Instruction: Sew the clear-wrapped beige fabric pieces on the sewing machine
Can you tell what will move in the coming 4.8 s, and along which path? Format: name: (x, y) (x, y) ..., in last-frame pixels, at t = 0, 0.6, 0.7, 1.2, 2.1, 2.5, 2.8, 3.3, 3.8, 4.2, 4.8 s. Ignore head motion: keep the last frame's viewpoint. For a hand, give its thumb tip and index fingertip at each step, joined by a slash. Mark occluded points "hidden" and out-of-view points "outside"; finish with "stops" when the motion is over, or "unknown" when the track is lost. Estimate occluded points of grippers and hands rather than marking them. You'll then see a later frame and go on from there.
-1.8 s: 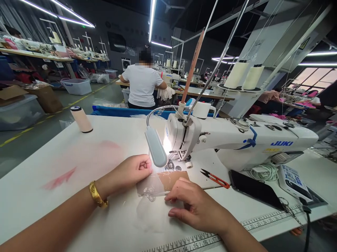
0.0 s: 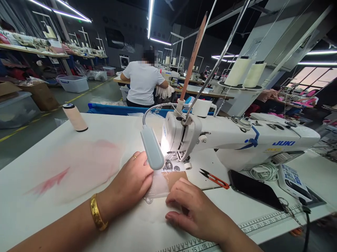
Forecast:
left hand: (150, 171)/(158, 170) (160, 181)/(166, 183) (160, 181)/(167, 182) (158, 180)/(165, 182) (159, 174)/(157, 181) (155, 175)/(153, 178) (158, 173)/(154, 178) (157, 174)/(155, 176) (158, 176)/(155, 189) (159, 181)/(158, 186) (157, 184)/(159, 185)
right hand: (166, 215)/(170, 211) (173, 199)/(175, 208) (172, 198)/(174, 209) (166, 201)/(167, 210) (166, 206)/(169, 209) (170, 202)/(171, 209) (168, 204)/(171, 208) (169, 202)/(167, 199) (170, 200)/(167, 200) (169, 200)/(167, 201) (172, 188)/(166, 191)

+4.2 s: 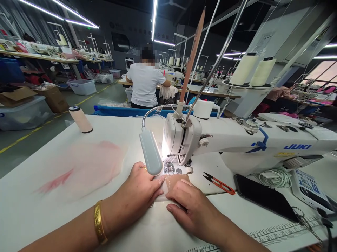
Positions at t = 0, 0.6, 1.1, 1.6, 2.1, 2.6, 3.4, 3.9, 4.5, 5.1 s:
left hand: (160, 184)/(159, 189) (158, 187)/(160, 188) (158, 187)/(160, 185) (158, 183)/(161, 180) (158, 184)/(160, 182) (154, 194)/(150, 198) (157, 191)/(156, 199) (160, 188)/(159, 201) stops
right hand: (170, 205)/(168, 205) (173, 192)/(166, 195) (175, 193)/(165, 193) (174, 189)/(169, 195) (175, 190)/(168, 195) (175, 190)/(167, 195) (173, 190)/(167, 197) (176, 189)/(171, 196) (177, 198)/(169, 204) (178, 198)/(172, 208)

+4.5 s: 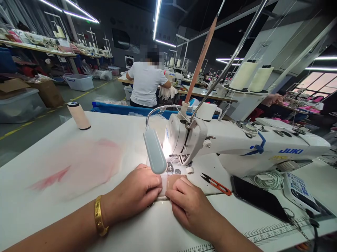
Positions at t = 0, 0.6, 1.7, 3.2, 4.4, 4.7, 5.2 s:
sheer pale pink fabric piece: (164, 185) (164, 184) (165, 180) (164, 179) (167, 173) (165, 174) hidden
left hand: (158, 185)/(155, 197) (160, 186)/(157, 198) (159, 182)/(161, 194) (160, 186)/(161, 198) (159, 167)/(157, 181) (158, 171)/(155, 179) (165, 141)/(164, 136)
right hand: (176, 197)/(168, 204) (177, 198)/(171, 207) (177, 192)/(170, 199) (176, 193)/(169, 200) (178, 177)/(172, 170) (178, 179)/(174, 171) (176, 185)/(169, 181)

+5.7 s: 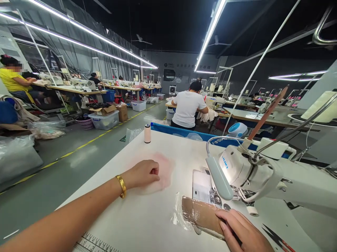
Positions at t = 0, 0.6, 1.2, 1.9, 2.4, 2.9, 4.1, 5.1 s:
sheer pale pink fabric piece: (161, 175) (212, 216) (230, 240) (224, 217) (220, 216) (223, 215) (209, 212) (211, 215)
left hand: (157, 178)/(153, 177) (207, 219)/(204, 230) (225, 250)/(214, 231) (217, 206)/(199, 207) (207, 198)/(193, 200) (209, 220)/(204, 215) (209, 194)/(209, 204) (210, 204)/(213, 213)
right hand: (223, 222)/(215, 215) (226, 219)/(216, 213) (248, 234)/(248, 236) (237, 208)/(244, 220) (239, 216)/(243, 222) (234, 216)/(235, 212) (220, 251)/outside (218, 251)/outside

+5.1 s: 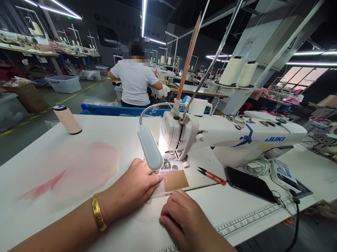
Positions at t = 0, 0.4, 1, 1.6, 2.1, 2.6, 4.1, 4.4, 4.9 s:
sheer pale pink fabric piece: (158, 188) (161, 187) (160, 185) (160, 185) (160, 185) (161, 185) (162, 179) stops
left hand: (156, 179)/(161, 185) (157, 182)/(156, 188) (156, 176)/(156, 179) (156, 176)/(155, 180) (155, 178)/(157, 183) (157, 179)/(157, 184) (151, 180)/(149, 194) (155, 177)/(153, 189) (157, 178)/(154, 195)
right hand: (164, 214)/(165, 222) (169, 195)/(162, 194) (170, 184)/(164, 187) (170, 185)/(167, 192) (169, 184)/(163, 187) (170, 185)/(163, 187) (172, 188)/(164, 193) (174, 188)/(166, 195) (174, 190)/(166, 197)

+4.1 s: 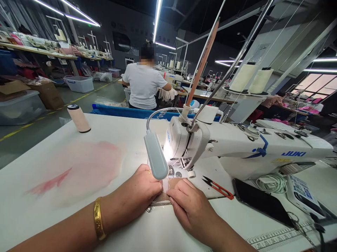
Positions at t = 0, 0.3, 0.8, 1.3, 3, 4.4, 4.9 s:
sheer pale pink fabric piece: (165, 185) (165, 184) (166, 184) (166, 182) (165, 178) hidden hidden
sheer pale pink fabric piece: hidden hidden hidden hidden hidden (105, 182) (131, 191)
left hand: (154, 185)/(151, 201) (158, 183)/(156, 195) (160, 185)/(156, 202) (162, 179)/(157, 194) (158, 174)/(153, 187) (99, 201)/(89, 198) unknown
right hand: (175, 196)/(166, 201) (177, 196)/(169, 203) (177, 199)/(168, 205) (174, 194)/(165, 195) (176, 187)/(167, 183) unknown

